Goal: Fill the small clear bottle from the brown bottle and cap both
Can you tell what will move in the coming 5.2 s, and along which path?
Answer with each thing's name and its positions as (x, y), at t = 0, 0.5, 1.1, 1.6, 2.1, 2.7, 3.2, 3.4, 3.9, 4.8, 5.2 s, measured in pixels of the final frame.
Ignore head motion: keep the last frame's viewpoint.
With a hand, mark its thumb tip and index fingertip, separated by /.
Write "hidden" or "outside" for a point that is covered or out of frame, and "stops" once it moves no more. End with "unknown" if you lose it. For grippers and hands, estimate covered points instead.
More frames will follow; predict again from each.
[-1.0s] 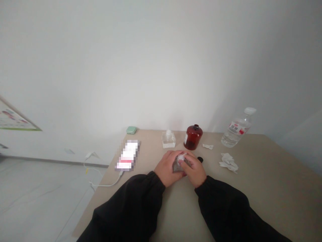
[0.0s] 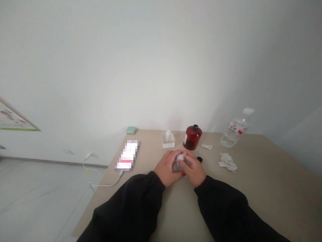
small clear square bottle with white cap: (179, 165) (178, 165) (178, 165) (178, 165) (178, 165) (181, 164) (193, 155) (195, 143) (180, 130) (155, 135) (155, 140)
left hand: (184, 172)/(183, 152) (183, 173)/(183, 152) (184, 173)/(184, 153) (184, 173)/(184, 153) (184, 173)/(184, 153) (186, 177)/(180, 150) (185, 175)/(177, 148) (184, 173)/(178, 149) (181, 171)/(180, 154) (181, 168)/(184, 157) (182, 165)/(188, 156)
right hand: (179, 159)/(177, 161) (179, 159)/(176, 159) (179, 159)/(176, 160) (179, 159)/(176, 160) (178, 160)/(176, 159) (180, 160)/(179, 159) (194, 146)/(191, 145) (193, 132)/(192, 133) (177, 116)/(185, 125) (151, 125)/(158, 132) (151, 131)/(155, 137)

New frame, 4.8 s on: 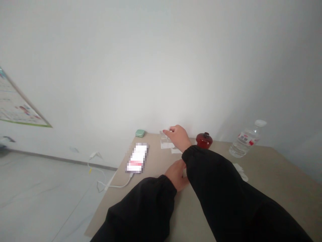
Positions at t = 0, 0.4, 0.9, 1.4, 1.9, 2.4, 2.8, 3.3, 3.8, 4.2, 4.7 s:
small clear square bottle with white cap: (167, 140) (165, 145) stops
brown bottle: (204, 143) (204, 143) (204, 143) (199, 146) (204, 145) (193, 162) (194, 164) (196, 166) (204, 176) (209, 193) (205, 205)
large crumpled white tissue: (241, 172) (241, 172) (241, 172) (241, 172) (241, 172) (241, 172) (235, 168) (212, 156) (207, 159) (225, 172) (246, 203)
left hand: (193, 175)/(196, 164) (193, 172)/(199, 163) (193, 172)/(200, 166) (191, 177)/(193, 167) (191, 176)/(193, 167) (197, 179)/(185, 151) (197, 180)/(188, 152) (198, 183)/(191, 153) (205, 193)/(202, 164) (204, 193)/(212, 186) (195, 189)/(212, 215)
right hand: (164, 130)/(170, 137) (162, 136)/(166, 142) (164, 140)/(166, 144) (200, 134)/(201, 131) (198, 143)/(212, 131) (190, 169)/(200, 144) (230, 165)/(232, 162) (211, 158)/(207, 153) (220, 162)/(211, 159) (238, 164)/(226, 166) (258, 177)/(249, 194)

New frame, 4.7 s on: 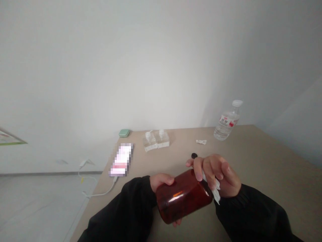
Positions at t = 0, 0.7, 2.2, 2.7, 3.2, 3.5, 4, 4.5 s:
brown bottle: (183, 196) (178, 168) (181, 175) stops
large crumpled white tissue: (215, 190) (219, 150) (224, 158) stops
left hand: (173, 182)/(192, 204) (174, 170)/(181, 160) (179, 179)/(186, 164) (175, 175)/(187, 168) (178, 177)/(186, 166) stops
right hand: (225, 162)/(221, 178) (219, 140)/(220, 145) (195, 151)/(188, 146) (196, 152)/(191, 145) (201, 145)/(188, 144) (200, 144)/(199, 155) (198, 147)/(194, 148) (199, 148)/(191, 146)

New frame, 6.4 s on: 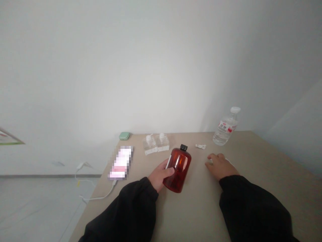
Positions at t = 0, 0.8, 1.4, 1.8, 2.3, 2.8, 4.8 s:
brown bottle: (178, 170) (178, 170) (182, 175) (180, 172) (182, 172) (182, 189) (180, 178)
black bottle cap: (184, 148) (184, 147) (189, 151) (186, 149) (188, 150) (200, 166) hidden
large crumpled white tissue: (212, 161) (206, 149) (192, 158) (191, 152) (194, 152) (186, 161) (186, 163)
left hand: (176, 169)/(180, 160) (177, 169)/(181, 160) (185, 178)/(184, 163) (184, 175)/(182, 160) (185, 178)/(184, 159) (175, 179)/(189, 180) (177, 168)/(187, 167)
right hand: (208, 162)/(208, 160) (204, 150)/(203, 148) (191, 159)/(186, 156) (192, 157)/(189, 145) (195, 153)/(189, 147) (194, 156)/(183, 159) (187, 167)/(181, 153)

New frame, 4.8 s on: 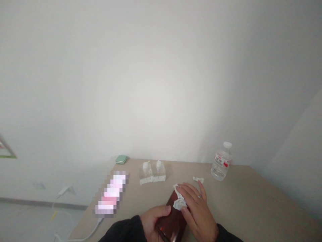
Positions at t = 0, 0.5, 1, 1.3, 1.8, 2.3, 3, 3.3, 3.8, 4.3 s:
brown bottle: (173, 218) (171, 217) (170, 216) (171, 217) (170, 216) (170, 214) (173, 211) (168, 209) (162, 200) (160, 195)
black bottle cap: hidden hidden hidden hidden hidden hidden (173, 182) (166, 180) (154, 186) (159, 193)
large crumpled white tissue: (180, 200) (162, 213) (177, 200) (179, 199) (160, 208) (173, 193) (182, 185) (180, 187) (174, 191) (173, 218)
right hand: (181, 205)/(175, 187) outside/(156, 212) (180, 205)/(173, 189) (180, 208)/(175, 188) (160, 230)/(155, 213) (172, 211)/(171, 186) (184, 190)/(173, 184) (181, 192)/(164, 189) (177, 192)/(161, 188) (173, 195)/(162, 200)

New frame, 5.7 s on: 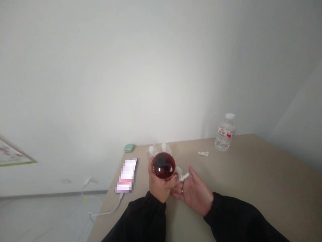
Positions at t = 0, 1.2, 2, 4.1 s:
brown bottle: (164, 167) (164, 169) (172, 171) (178, 149)
black bottle cap: (162, 163) (159, 162) (170, 157) (178, 138)
large crumpled white tissue: (182, 176) (189, 166) (215, 154) (224, 164)
left hand: (174, 174)/(151, 158) (175, 179)/(154, 158) (181, 183)/(165, 157) (145, 154)/(145, 150)
right hand: (186, 165)/(171, 176) (195, 160)/(188, 162) (230, 154)/(219, 150) (174, 152)/(184, 139)

